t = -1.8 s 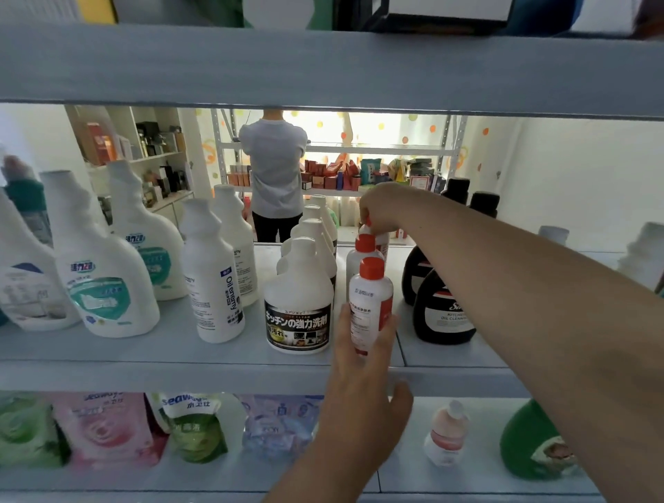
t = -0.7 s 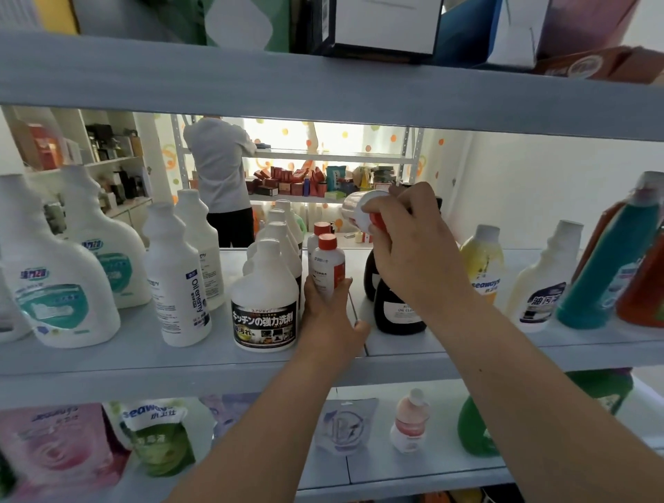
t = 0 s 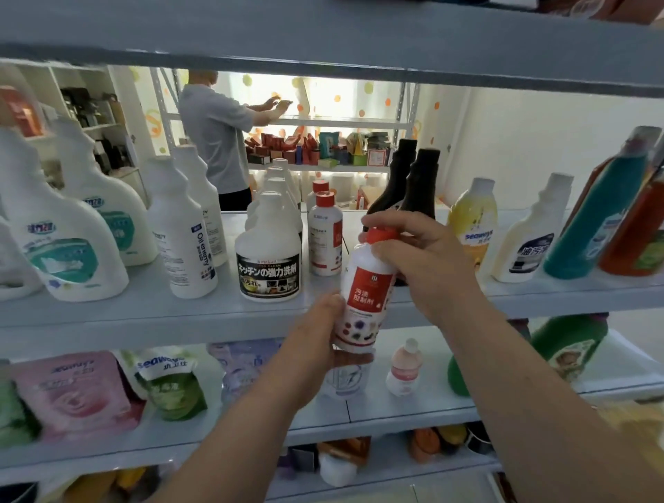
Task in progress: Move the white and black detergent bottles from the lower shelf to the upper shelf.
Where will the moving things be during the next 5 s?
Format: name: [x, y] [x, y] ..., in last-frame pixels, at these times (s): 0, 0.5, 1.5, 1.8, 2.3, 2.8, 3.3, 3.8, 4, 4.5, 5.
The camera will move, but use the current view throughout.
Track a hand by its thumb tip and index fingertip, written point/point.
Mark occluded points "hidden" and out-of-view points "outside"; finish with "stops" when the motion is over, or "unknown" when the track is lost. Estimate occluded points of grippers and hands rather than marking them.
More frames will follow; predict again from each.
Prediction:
small white bottle with red cap: [367, 292] [310, 398] [365, 459] [419, 439] [463, 443] [419, 424] [371, 426] [305, 475] [282, 480] [289, 463] [308, 416]
left hand: [335, 294]/[357, 291] [336, 436]/[293, 397] [345, 471]/[353, 452] [409, 438]/[401, 422] [437, 421]/[488, 438] [412, 430]/[402, 394] [355, 430]/[377, 417] outside/[327, 460] outside/[294, 467] outside/[296, 459] [335, 463]/[299, 390]
right hand: [372, 242]/[363, 218] [333, 348]/[290, 359] [380, 407]/[355, 378] [418, 404]/[411, 375] [458, 387]/[448, 386] [415, 409]/[410, 383] [377, 403]/[377, 364] [307, 438]/[305, 409] [292, 449]/[287, 425] [306, 391]/[317, 418] [323, 329]/[329, 363]

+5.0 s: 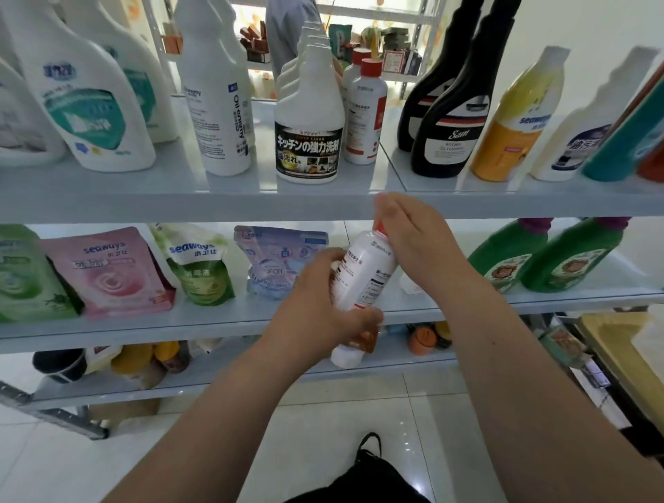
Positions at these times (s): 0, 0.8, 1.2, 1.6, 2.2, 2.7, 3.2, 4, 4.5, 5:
small white bottle with red cap: [363, 272] [407, 122] [377, 133] stops
black Sam kitchen cleaner bottle: [460, 114] [460, 114] [460, 114] [460, 114] [460, 114] [455, 114] [495, 127] [492, 330] [496, 350] [488, 337]
left hand: [384, 313]/[350, 253] [335, 229]/[325, 184] [326, 229]/[323, 185] [323, 227]/[324, 184] [442, 221]/[438, 182] [460, 143]/[432, 122] [494, 159]/[475, 134] [445, 365]/[443, 322] [506, 418]/[454, 341] [470, 344]/[466, 338]
right hand: [378, 195]/[382, 229] [379, 149]/[410, 111] [356, 160]/[379, 132] [366, 181]/[388, 150] [492, 192]/[494, 190] [494, 204]/[491, 196] [503, 197]/[495, 182] [500, 327]/[482, 303] [486, 320]/[477, 311] [482, 300]/[473, 297]

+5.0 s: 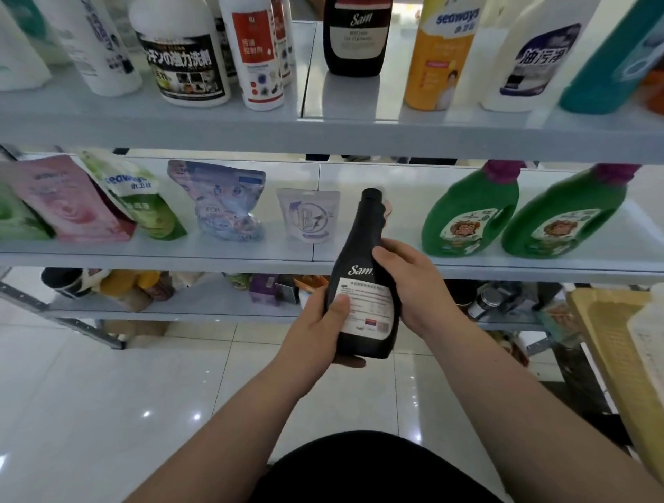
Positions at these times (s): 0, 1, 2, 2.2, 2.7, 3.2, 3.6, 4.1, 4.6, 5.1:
black Sam kitchen cleaner bottle: [364, 287] [382, 279] [292, 274] [281, 268] [309, 223] [329, 210] [319, 235] [401, 87] [438, 47] [439, 32]
black Sam kitchen cleaner bottle: [357, 26] [357, 26] [357, 26] [357, 26] [357, 26] [357, 26] [357, 26] [357, 26] [362, 5] [331, 58]
left hand: [343, 293]/[349, 287] [362, 330]/[359, 281] [252, 285]/[275, 276] [246, 291]/[252, 272] [306, 268]/[289, 217] [317, 258]/[302, 216] [315, 277]/[310, 226] [352, 28]/[370, 58] [373, 23]/outside [337, 69]/[310, 19]
right hand: [374, 248]/[367, 244] [363, 281]/[375, 247] [291, 257]/[297, 223] [298, 251]/[290, 229] [318, 224]/[330, 187] [365, 126]/[386, 161] [353, 99]/[371, 136] [400, 62]/[419, 33] [436, 26]/outside [436, 3]/outside

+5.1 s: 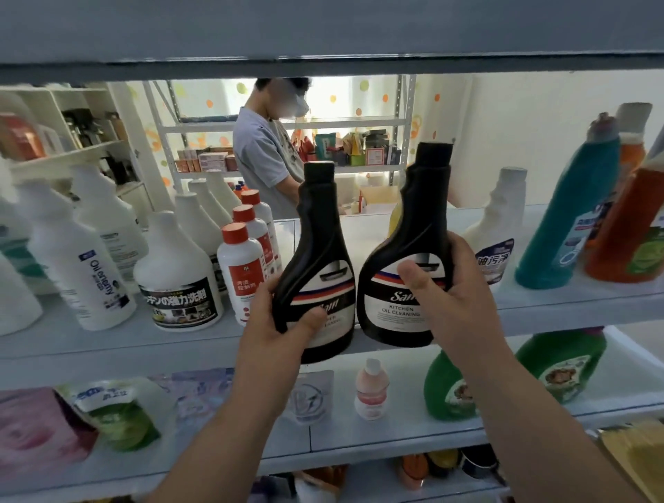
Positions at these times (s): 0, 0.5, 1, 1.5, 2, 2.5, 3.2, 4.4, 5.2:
black Sam kitchen cleaner bottle: [407, 268] [330, 250] [321, 228] [317, 241] stops
black Sam kitchen cleaner bottle: [315, 282] [271, 336] [268, 333] [277, 359] outside outside outside outside outside
left hand: [325, 308]/[297, 271] [262, 368]/[251, 322] [259, 360]/[250, 325] [253, 390]/[253, 353] outside outside outside outside outside
right hand: [403, 261]/[419, 234] [308, 250]/[337, 215] [310, 237]/[302, 204] [313, 293]/[311, 272] [321, 477]/[312, 455] outside outside/[459, 484] outside outside

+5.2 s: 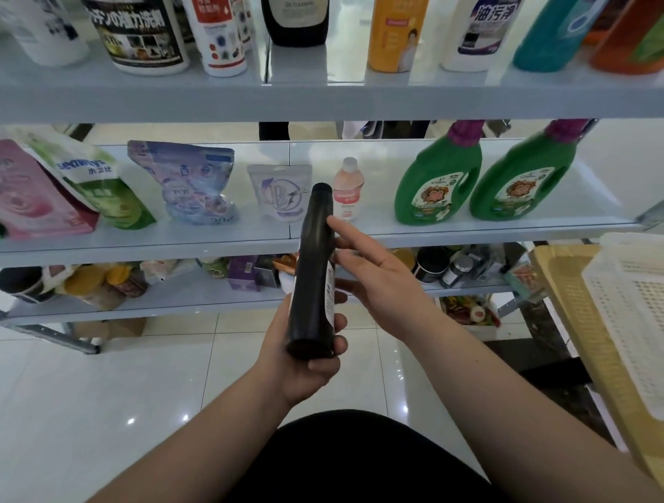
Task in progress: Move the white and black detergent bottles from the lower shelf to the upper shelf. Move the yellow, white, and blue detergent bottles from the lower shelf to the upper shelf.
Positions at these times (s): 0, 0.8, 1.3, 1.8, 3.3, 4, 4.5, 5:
black Sam kitchen cleaner bottle: [313, 280] [309, 260] [290, 252] [229, 293] outside outside stops
yellow Seaways bottle: [397, 26] [397, 26] [397, 26] [397, 26] [397, 26] [397, 26] [397, 26] outside
left hand: [315, 289]/[347, 300] [328, 290]/[317, 266] [285, 301]/[267, 258] [224, 325]/[216, 276] [257, 139]/[243, 82] [252, 153]/[242, 80] [307, 141]/[302, 102] [421, 26]/outside
right hand: [339, 252]/[327, 222] [326, 272]/[319, 224] [303, 183]/[324, 207] [246, 178]/[263, 208] outside [315, 78]/[334, 38] [445, 110]/[455, 87] [451, 127]/[464, 90]

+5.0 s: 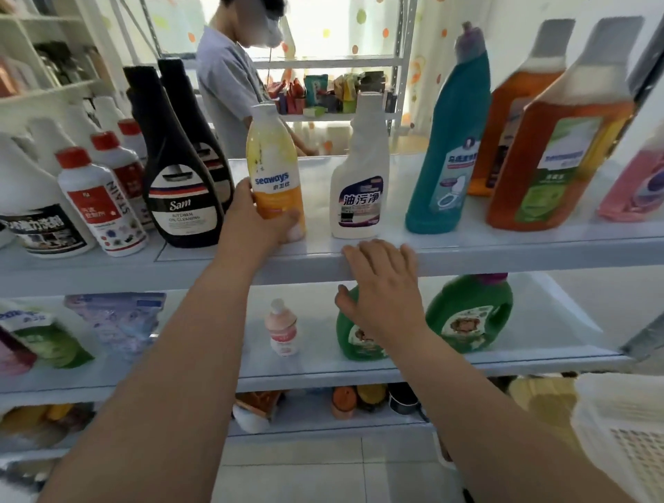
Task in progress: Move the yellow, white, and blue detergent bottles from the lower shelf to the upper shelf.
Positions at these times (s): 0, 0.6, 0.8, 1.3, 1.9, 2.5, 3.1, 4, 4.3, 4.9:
yellow Seaways bottle: [275, 176] [272, 216] [279, 314] [285, 461] [284, 495] [367, 466] [379, 423] [317, 441] [313, 421] [317, 470]
left hand: [297, 210]/[258, 178] [295, 265]/[246, 217] [299, 368]/[253, 320] [269, 495]/[272, 467] [244, 480]/[285, 480] [343, 435]/[385, 482] [390, 462]/[360, 408] [335, 500]/[332, 430] [320, 478]/[292, 417] outside/[316, 463]
right hand: [344, 288]/[353, 254] [326, 274]/[332, 243] [304, 308]/[285, 295] [262, 428]/[282, 411] [269, 459]/[298, 410] [371, 396]/[380, 396] [358, 392]/[376, 373] [307, 409]/[313, 377] [327, 375]/[334, 389] [332, 389]/[346, 414]

